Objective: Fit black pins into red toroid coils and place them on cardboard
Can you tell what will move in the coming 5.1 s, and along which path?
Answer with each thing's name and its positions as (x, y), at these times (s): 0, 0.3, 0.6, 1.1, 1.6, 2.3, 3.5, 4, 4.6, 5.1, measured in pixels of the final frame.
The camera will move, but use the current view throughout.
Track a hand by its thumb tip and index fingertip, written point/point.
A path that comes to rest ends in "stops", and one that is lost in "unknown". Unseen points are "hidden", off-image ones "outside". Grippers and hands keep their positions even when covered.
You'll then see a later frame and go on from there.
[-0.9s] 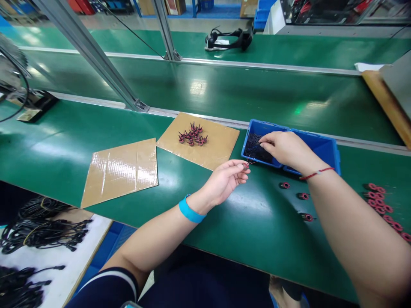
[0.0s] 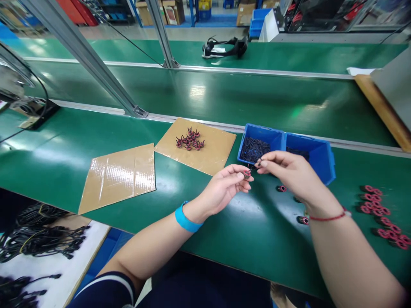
red toroid coil: (247, 175) (255, 186) (256, 189) (255, 188) (256, 185) (254, 182) (254, 181) (254, 181) (252, 180) (249, 177)
small bunch of black pins: (259, 163) (274, 176) (274, 179) (273, 181) (264, 182) (274, 178) (273, 179) (264, 179) (269, 180) (269, 179)
left hand: (246, 175)/(248, 173) (257, 186)/(259, 185) (257, 186)/(260, 187) (258, 185)/(260, 186) (257, 185)/(259, 184) (255, 183)/(254, 179) (254, 183)/(254, 178) (255, 183)/(254, 178) (254, 182)/(252, 177) (251, 181)/(247, 174)
right hand: (258, 161)/(258, 164) (273, 176)/(273, 175) (273, 179)/(271, 178) (271, 181)/(269, 180) (265, 180)/(262, 177) (273, 179)/(273, 178) (272, 180)/(269, 177) (267, 182)/(262, 175) (269, 186)/(265, 169) (271, 176)/(270, 176)

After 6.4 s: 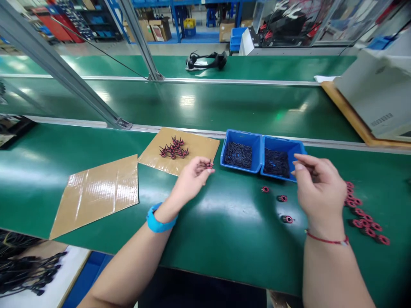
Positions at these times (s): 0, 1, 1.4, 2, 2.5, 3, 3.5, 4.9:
red toroid coil: (210, 165) (188, 163) stops
red toroid coil: (265, 189) (265, 189) (268, 190) (261, 186) (262, 191) (259, 192) (257, 188) (258, 196)
small bunch of black pins: hidden hidden hidden (282, 170) (265, 188) (262, 190) (275, 189) (264, 197)
left hand: (212, 169)/(211, 166) (251, 207)/(254, 197) (265, 193)/(265, 191) (263, 190)/(255, 183) (264, 190)/(258, 189) (265, 192)/(256, 189) (260, 185)/(258, 186) (262, 185)/(258, 197)
right hand: (297, 164)/(292, 156) (265, 164)/(267, 158) (283, 162)/(271, 156) (283, 170)/(279, 171) (265, 188)/(261, 185) (264, 190)/(263, 189) (273, 187)/(272, 187) (263, 191)/(262, 198)

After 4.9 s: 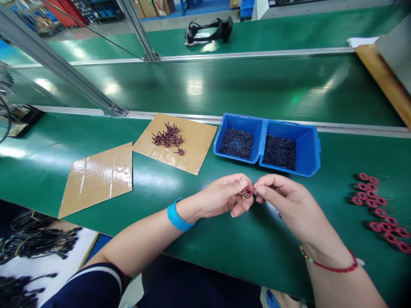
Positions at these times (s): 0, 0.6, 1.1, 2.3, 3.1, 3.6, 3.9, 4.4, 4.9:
red toroid coil: (247, 192) (246, 184) stops
small bunch of black pins: (255, 192) (255, 185) (254, 189) (260, 179) (259, 179) (257, 183) stops
left hand: (252, 179)/(250, 191) (251, 174)/(246, 182) (252, 177)/(246, 183) (253, 179)/(251, 184) (253, 179)/(251, 184) (252, 181)/(251, 184) (254, 184)/(252, 185) (255, 183)/(249, 179) (256, 187)/(255, 180)
right hand: (254, 185)/(253, 192) (255, 185)/(253, 182) (254, 183)/(253, 187) (265, 177)/(269, 170) (264, 177)/(268, 170) (260, 179)/(263, 173) (258, 180)/(260, 175) (261, 179)/(259, 178) (259, 180)/(257, 182)

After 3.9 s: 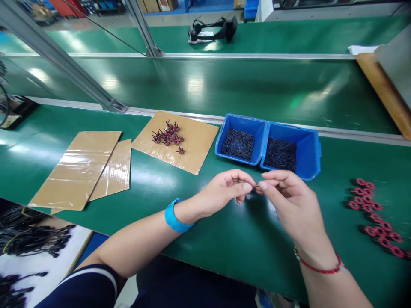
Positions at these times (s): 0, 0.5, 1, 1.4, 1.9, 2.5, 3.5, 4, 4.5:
red toroid coil: (250, 187) (248, 184) (250, 185) (251, 185) (244, 178) (249, 180) (248, 184) (248, 186) (244, 182)
left hand: (257, 186)/(254, 186) (257, 185)/(251, 181) (258, 189)/(256, 182) (258, 188)/(259, 182) (250, 180)/(250, 168) (253, 183)/(248, 176) (251, 180)/(253, 183) (252, 180)/(253, 184) (247, 173)/(248, 181)
right hand: (259, 182)/(261, 177) (262, 181)/(260, 179) (261, 182)/(259, 184) (259, 182)/(255, 186) (268, 184)/(267, 171) (276, 174)/(275, 177) (264, 179)/(263, 175) (268, 177)/(270, 180) (277, 170)/(275, 173)

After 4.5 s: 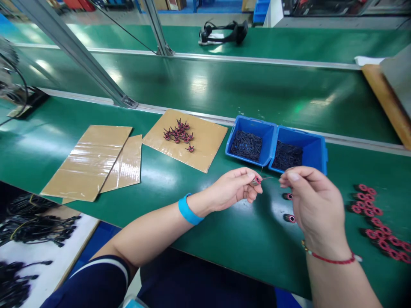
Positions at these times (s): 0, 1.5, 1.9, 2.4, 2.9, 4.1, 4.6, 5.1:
red toroid coil: (254, 181) (248, 170) (248, 170) (250, 171) (256, 176) (257, 180) (246, 165) (235, 150)
small bunch of black pins: hidden (274, 171) (269, 172) (263, 171) (266, 171) hidden hidden hidden
left hand: (259, 173)/(258, 180) (250, 161)/(251, 171) (251, 160)/(251, 168) (253, 164)/(253, 171) (259, 171)/(258, 176) (257, 170)/(258, 179) unknown
right hand: (288, 172)/(285, 174) (276, 167)/(276, 167) (272, 167)/(271, 168) (266, 170)/(264, 168) (268, 170)/(269, 169) (286, 162)/(273, 155) unknown

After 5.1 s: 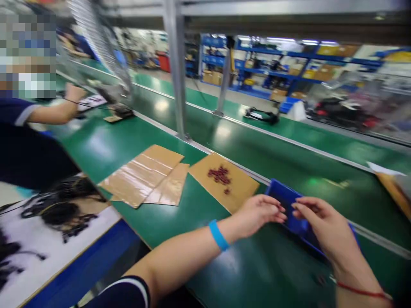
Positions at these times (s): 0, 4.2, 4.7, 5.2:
red toroid coil: hidden (322, 277) (269, 236) (270, 227)
left hand: (285, 210)/(279, 204) (329, 294)/(326, 285) (277, 243)/(269, 231) (275, 232)/(270, 225)

